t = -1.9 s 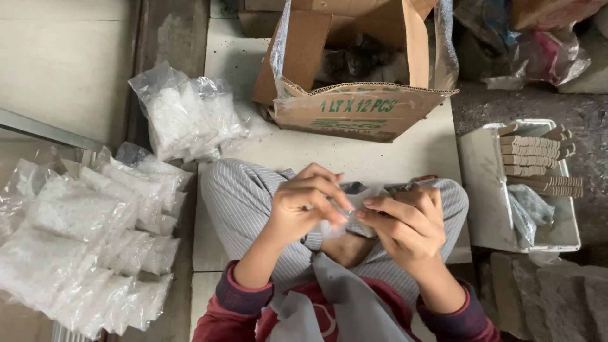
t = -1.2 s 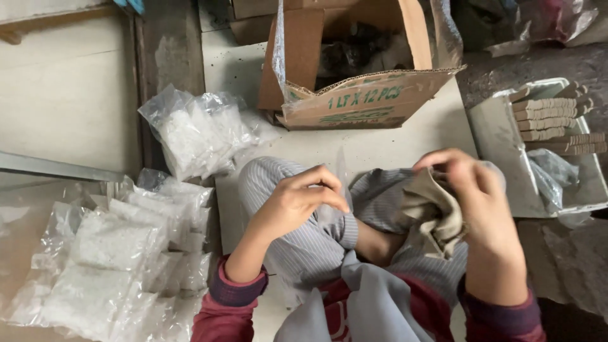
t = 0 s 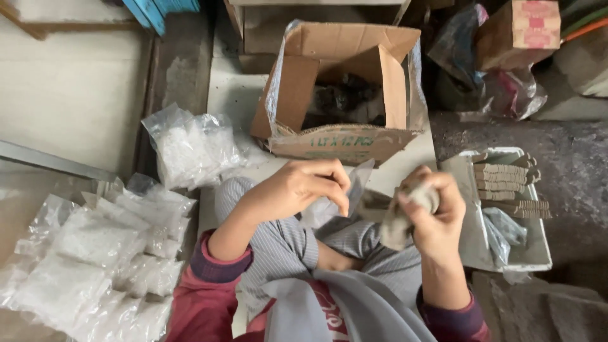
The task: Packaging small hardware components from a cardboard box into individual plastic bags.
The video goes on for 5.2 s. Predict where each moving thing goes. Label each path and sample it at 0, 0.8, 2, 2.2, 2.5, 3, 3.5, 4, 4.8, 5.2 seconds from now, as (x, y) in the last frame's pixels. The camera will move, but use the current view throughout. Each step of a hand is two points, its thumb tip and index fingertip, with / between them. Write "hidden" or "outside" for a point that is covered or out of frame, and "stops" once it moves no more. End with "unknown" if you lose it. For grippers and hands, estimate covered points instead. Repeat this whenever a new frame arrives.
clear plastic bag of white contents: (334, 201) (333, 203) (327, 235) (325, 237) (334, 238) (337, 242) (337, 239) (337, 225) (338, 225) (327, 238)
olive-beige cloth: (407, 213) (375, 206) (360, 216) (362, 214) (366, 207) (367, 215) (369, 239) (362, 231) (368, 226) (363, 229)
left hand: (343, 191)/(347, 213) (357, 168)/(359, 182) (341, 197)/(326, 222) (340, 195)/(327, 224) (348, 198)/(337, 222) (357, 203)/(350, 194) (354, 195)/(339, 175) (342, 177)/(332, 163) (340, 207)/(338, 214) (336, 209)/(336, 226)
right hand: (398, 198)/(419, 195) (359, 197)/(358, 192) (349, 207)/(340, 211) (361, 208)/(340, 225) (366, 203)/(349, 213) (364, 207)/(338, 217) (350, 221)/(335, 221) (333, 238)/(345, 226) (352, 228)/(354, 221) (358, 222)/(340, 217)

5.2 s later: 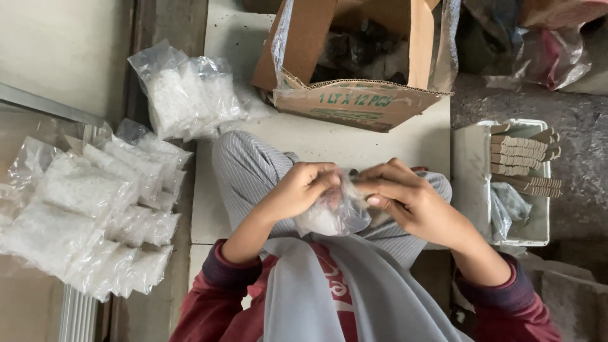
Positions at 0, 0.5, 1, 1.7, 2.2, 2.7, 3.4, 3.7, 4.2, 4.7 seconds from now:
clear plastic bag of white contents: (333, 209) (332, 209) (335, 206) (337, 204) (337, 205) (340, 209) (337, 207) (332, 213) (338, 220) (345, 214)
olive-beige cloth: (372, 203) (386, 208) (389, 223) (393, 198) (383, 204) (384, 214) (374, 204) (377, 207) (359, 199) (371, 202)
left hand: (344, 178)/(342, 196) (340, 169)/(331, 196) (341, 170)/(340, 180) (346, 176)/(337, 180) (344, 172)/(337, 179) (348, 176)/(340, 183) (344, 173)/(335, 182) (348, 178)/(338, 191) (363, 211)/(341, 192) (369, 208)/(342, 186)
right hand: (369, 195)/(349, 189) (371, 198)/(356, 190) (378, 213)/(362, 215) (386, 194)/(371, 192) (376, 197)/(360, 196) (368, 202)/(354, 193) (356, 208)/(345, 200) (355, 209)/(342, 201) (361, 206)/(340, 198) (361, 195)/(344, 182)

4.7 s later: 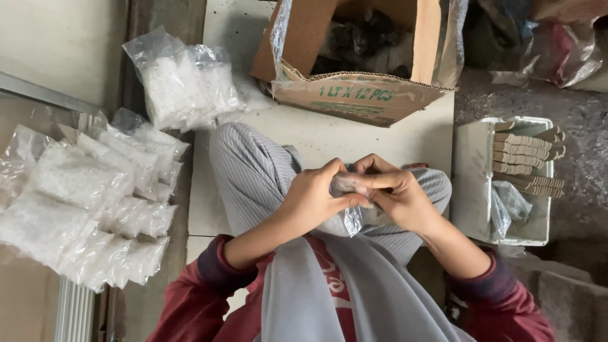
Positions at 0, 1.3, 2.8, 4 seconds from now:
clear plastic bag of white contents: (344, 211) (344, 195) (346, 196) (342, 187)
olive-beige cloth: (371, 199) (371, 217) (378, 205) (415, 190)
left hand: (368, 205)/(342, 182) (354, 158)/(333, 174) (356, 168)/(341, 173) (334, 147)/(328, 156)
right hand: (360, 192)/(344, 179) (347, 223)/(342, 209) (351, 222)/(352, 214) (439, 158)/(430, 165)

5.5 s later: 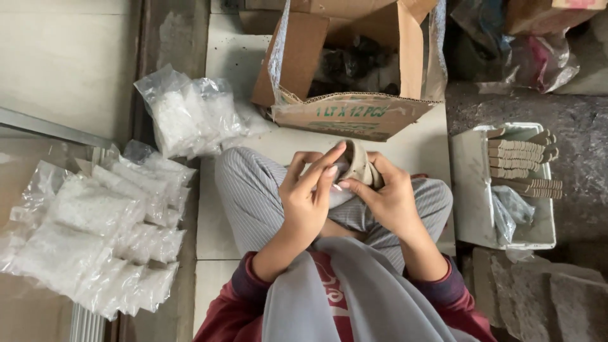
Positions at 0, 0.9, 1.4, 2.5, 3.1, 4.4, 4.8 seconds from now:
clear plastic bag of white contents: (334, 188) (346, 197) (313, 192) (300, 184) (248, 180) (47, 247) (47, 247)
olive-beige cloth: (359, 165) (356, 158) (348, 178) (344, 141) (281, 202) (302, 195) (382, 147)
left hand: (328, 165)/(339, 152) (340, 167)/(322, 132) (240, 157)/(263, 164) (320, 163)/(325, 141) (243, 198)/(234, 180) (181, 177)/(170, 163) (334, 109)/(332, 90)
right hand: (340, 184)/(352, 163) (343, 174)/(355, 163) (348, 173)/(346, 185) (334, 163)/(340, 127) (271, 177)/(281, 173) (292, 196)/(299, 189) (387, 130)/(376, 121)

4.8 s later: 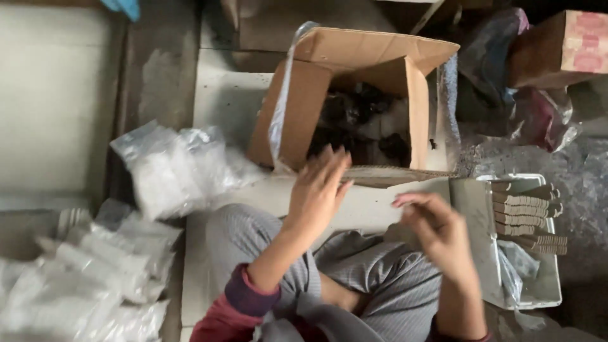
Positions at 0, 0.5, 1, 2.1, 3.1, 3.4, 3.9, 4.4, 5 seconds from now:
olive-beige cloth: (404, 231) (404, 123) hidden (379, 261) (370, 269) (395, 255) (355, 279) (379, 320) (390, 308)
clear plastic bag of white contents: hidden hidden hidden (346, 229) (351, 264) (353, 271) (361, 257) (360, 324) (360, 319)
left hand: (346, 179)/(344, 160) (342, 190)/(354, 190) (332, 199)/(353, 187) (326, 221)/(360, 210) (320, 257)/(355, 226) (325, 269)/(347, 232) (321, 264)/(356, 233) (369, 325)/(367, 290) (352, 314)/(363, 295)
right hand: (408, 210)/(396, 199) (348, 103)/(340, 106) (322, 122)/(322, 118) (373, 266)/(378, 267) (352, 269)/(363, 260) (401, 266)/(427, 236) (372, 285)/(359, 273) (376, 330)/(366, 292) (386, 312)/(381, 288)

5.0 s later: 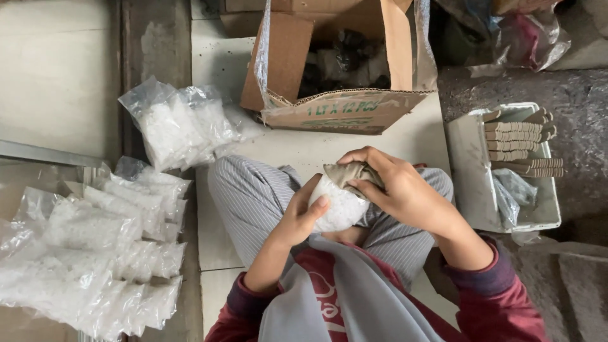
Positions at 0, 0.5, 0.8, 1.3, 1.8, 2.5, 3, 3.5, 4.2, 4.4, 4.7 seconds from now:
olive-beige cloth: (353, 176) (410, 141) (350, 156) (364, 171) (353, 167) (368, 144) (362, 174) (359, 176) (365, 170) (358, 215) (342, 203)
clear plastic bag of white contents: (336, 203) (332, 189) (336, 196) (342, 199) (338, 201) (343, 203) (318, 192) (324, 197) (323, 166) (327, 164) (333, 160)
left hand: (328, 197)/(339, 187) (314, 186)/(325, 166) (328, 190)/(336, 177) (334, 192)/(342, 178) (326, 190)/(336, 171) (330, 194)/(336, 173) (298, 178)/(305, 159) (310, 184)/(313, 159) (315, 182)/(310, 156) (323, 171)/(347, 165) (314, 197)/(269, 145)
right hand: (352, 180)/(344, 159) (407, 136)/(403, 123) (343, 162)/(334, 143) (342, 154)/(354, 163) (345, 161)/(353, 163) (363, 130)/(367, 148) (365, 167)/(371, 163) (359, 174)/(362, 171) (384, 148)/(369, 144) (384, 155)/(353, 154) (360, 164)/(354, 155)

